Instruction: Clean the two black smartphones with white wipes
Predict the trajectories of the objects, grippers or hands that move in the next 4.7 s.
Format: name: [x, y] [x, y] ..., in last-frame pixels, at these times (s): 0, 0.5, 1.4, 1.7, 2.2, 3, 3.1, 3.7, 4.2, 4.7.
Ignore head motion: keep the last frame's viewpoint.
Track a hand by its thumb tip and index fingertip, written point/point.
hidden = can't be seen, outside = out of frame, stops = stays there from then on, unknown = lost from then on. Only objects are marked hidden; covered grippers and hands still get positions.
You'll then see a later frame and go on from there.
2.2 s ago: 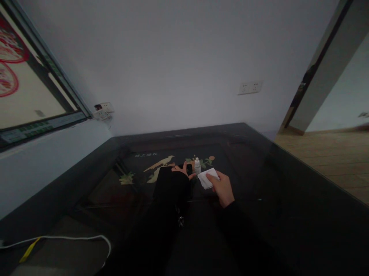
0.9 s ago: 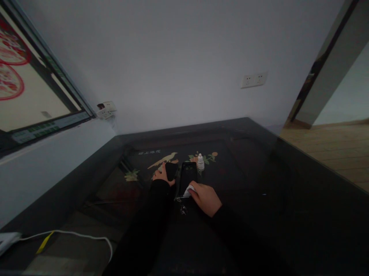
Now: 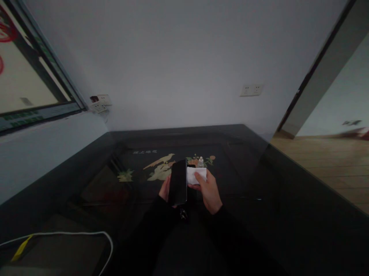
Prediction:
dark smartphone with round camera: [178, 182] [180, 186] [186, 192] [185, 192] [190, 198] [189, 200] [191, 197] [189, 200] [190, 197] [189, 196]
white wipe: [196, 176] [199, 178] [194, 186] [193, 186] [204, 174] [196, 177] [184, 195] [195, 178] [192, 183] [188, 190]
left hand: [169, 175]/[179, 172] [173, 178]/[175, 172] [176, 184]/[182, 174] [176, 183]/[179, 174] [178, 185]/[185, 178] [178, 187]/[188, 180] [177, 185]/[188, 180] [182, 182]/[190, 180] [174, 182]/[188, 178] [173, 184]/[185, 178]
right hand: [197, 171]/[197, 170] [203, 169]/[205, 169] [199, 189]/[190, 186] [199, 191]/[191, 190] [209, 181]/[198, 171] [194, 193]/[188, 180] [188, 204]/[181, 191] [193, 194]/[186, 182] [190, 201]/[182, 190] [188, 208]/[179, 196]

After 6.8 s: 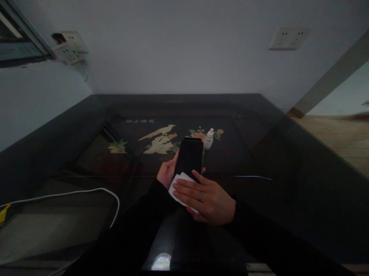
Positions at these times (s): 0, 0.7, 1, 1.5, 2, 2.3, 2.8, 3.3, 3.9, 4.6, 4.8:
dark smartphone with round camera: [188, 169] [189, 169] [193, 175] [190, 176] [190, 173] [193, 177] [195, 180] [194, 180] [194, 181] [195, 182] [197, 179]
white wipe: [183, 189] [189, 192] [205, 168] [200, 174] [194, 185] [214, 157] [212, 157] [203, 165] [187, 185] [205, 159] [194, 170]
left hand: [175, 160]/[184, 150] [179, 160]/[185, 149] [181, 162]/[190, 150] [178, 163]/[189, 150] [179, 162]/[186, 148] [185, 167]/[191, 151] [187, 166]/[195, 153] [188, 168]/[196, 154] unknown
right hand: [191, 207]/[177, 195] [198, 206]/[184, 194] [211, 185]/[198, 173] [208, 192]/[195, 178] [204, 199]/[190, 186] [215, 173]/[204, 161] [214, 171]/[204, 159] [205, 181]/[194, 169] [194, 194]/[182, 180] [205, 175]/[194, 162] [198, 184]/[187, 171]

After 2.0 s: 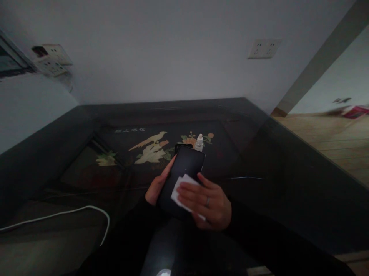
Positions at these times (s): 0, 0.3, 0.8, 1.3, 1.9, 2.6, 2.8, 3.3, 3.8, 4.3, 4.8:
dark smartphone with round camera: [182, 181] [185, 185] [187, 188] [186, 188] [186, 189] [187, 189] [190, 186] [189, 184] [190, 187] [188, 183] [184, 180]
white wipe: [185, 193] [203, 163] [202, 163] [193, 172] [179, 194] [195, 166] [184, 178] [188, 173] [186, 179] [177, 200] [172, 211]
left hand: [169, 171]/[177, 156] [175, 176]/[182, 159] [177, 175]/[186, 160] [179, 176]/[187, 161] unknown
right hand: [196, 207]/[182, 195] [206, 180]/[194, 168] [205, 177]/[194, 166] [197, 188]/[185, 177] [186, 202]/[173, 190] [196, 182]/[184, 170] [190, 192]/[177, 180] [189, 194]/[175, 183] [191, 198]/[177, 186] [186, 214]/[171, 201] [179, 229]/[163, 216]

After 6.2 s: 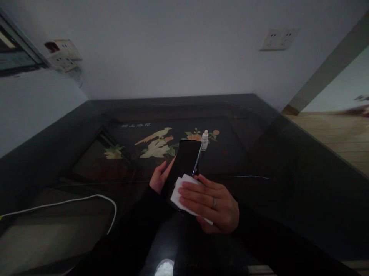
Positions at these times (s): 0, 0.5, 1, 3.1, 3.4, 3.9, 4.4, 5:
dark smartphone with round camera: [183, 172] [185, 176] [191, 186] hidden [194, 181] [189, 178] [190, 179] [191, 183]
white wipe: [186, 194] [196, 181] [211, 158] [204, 161] [181, 195] [176, 203] [177, 200] [200, 159]
left hand: [170, 163]/[186, 157] [172, 165]/[182, 153] [182, 176]/[187, 157] unknown
right hand: [198, 211]/[182, 197] [207, 194]/[192, 181] [222, 167]/[206, 159] [209, 177]/[195, 166] [187, 214]/[171, 200] [188, 214]/[172, 202] [188, 207]/[173, 195] [199, 181]/[187, 169]

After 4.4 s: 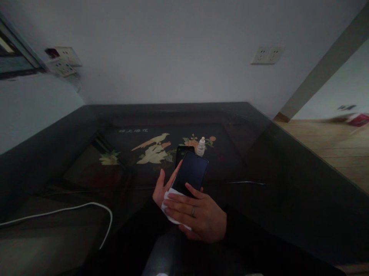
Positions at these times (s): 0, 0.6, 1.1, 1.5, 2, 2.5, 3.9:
dark smartphone with round camera: [187, 185] [188, 189] [183, 186] [179, 186] [181, 185] [180, 193] [186, 193]
white wipe: [174, 207] [197, 165] [182, 188] [193, 172] [222, 156] [194, 173] [175, 190]
left hand: [167, 170]/[183, 164] [169, 169]/[183, 164] [169, 167]/[180, 162] [169, 169]/[175, 161] [177, 173]/[178, 162] [176, 178]/[195, 188] [164, 173]/[190, 173]
right hand: [186, 214]/[171, 202] [197, 187]/[185, 175] [193, 200]/[180, 188] [198, 187]/[187, 176] [228, 157]/[217, 146] [204, 188]/[190, 171] [180, 210]/[168, 193]

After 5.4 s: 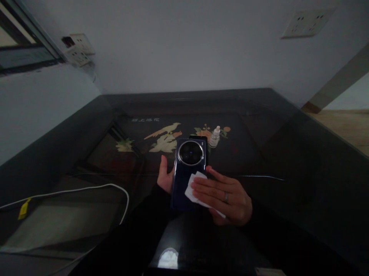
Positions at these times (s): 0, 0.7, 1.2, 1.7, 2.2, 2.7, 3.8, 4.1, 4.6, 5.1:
dark smartphone with round camera: [189, 174] [193, 175] [186, 172] [199, 180] [196, 177] [193, 173] [188, 175] [190, 179] [195, 181] [195, 182]
white wipe: [197, 189] [180, 202] [202, 189] [189, 178] [202, 168] [187, 183] [200, 179] [212, 167] [216, 158] [217, 158]
left hand: [167, 156]/[198, 157] [168, 156]/[203, 157] [159, 154]/[198, 152] [176, 165]/[196, 163] unknown
right hand: [206, 208]/[191, 197] [189, 220]/[173, 208] [213, 205]/[198, 197] [192, 192]/[180, 176] [211, 181]/[197, 170] [196, 199]/[183, 186] [211, 191]/[196, 184] [220, 182]/[206, 171] [226, 171]/[211, 159] [228, 168]/[213, 158]

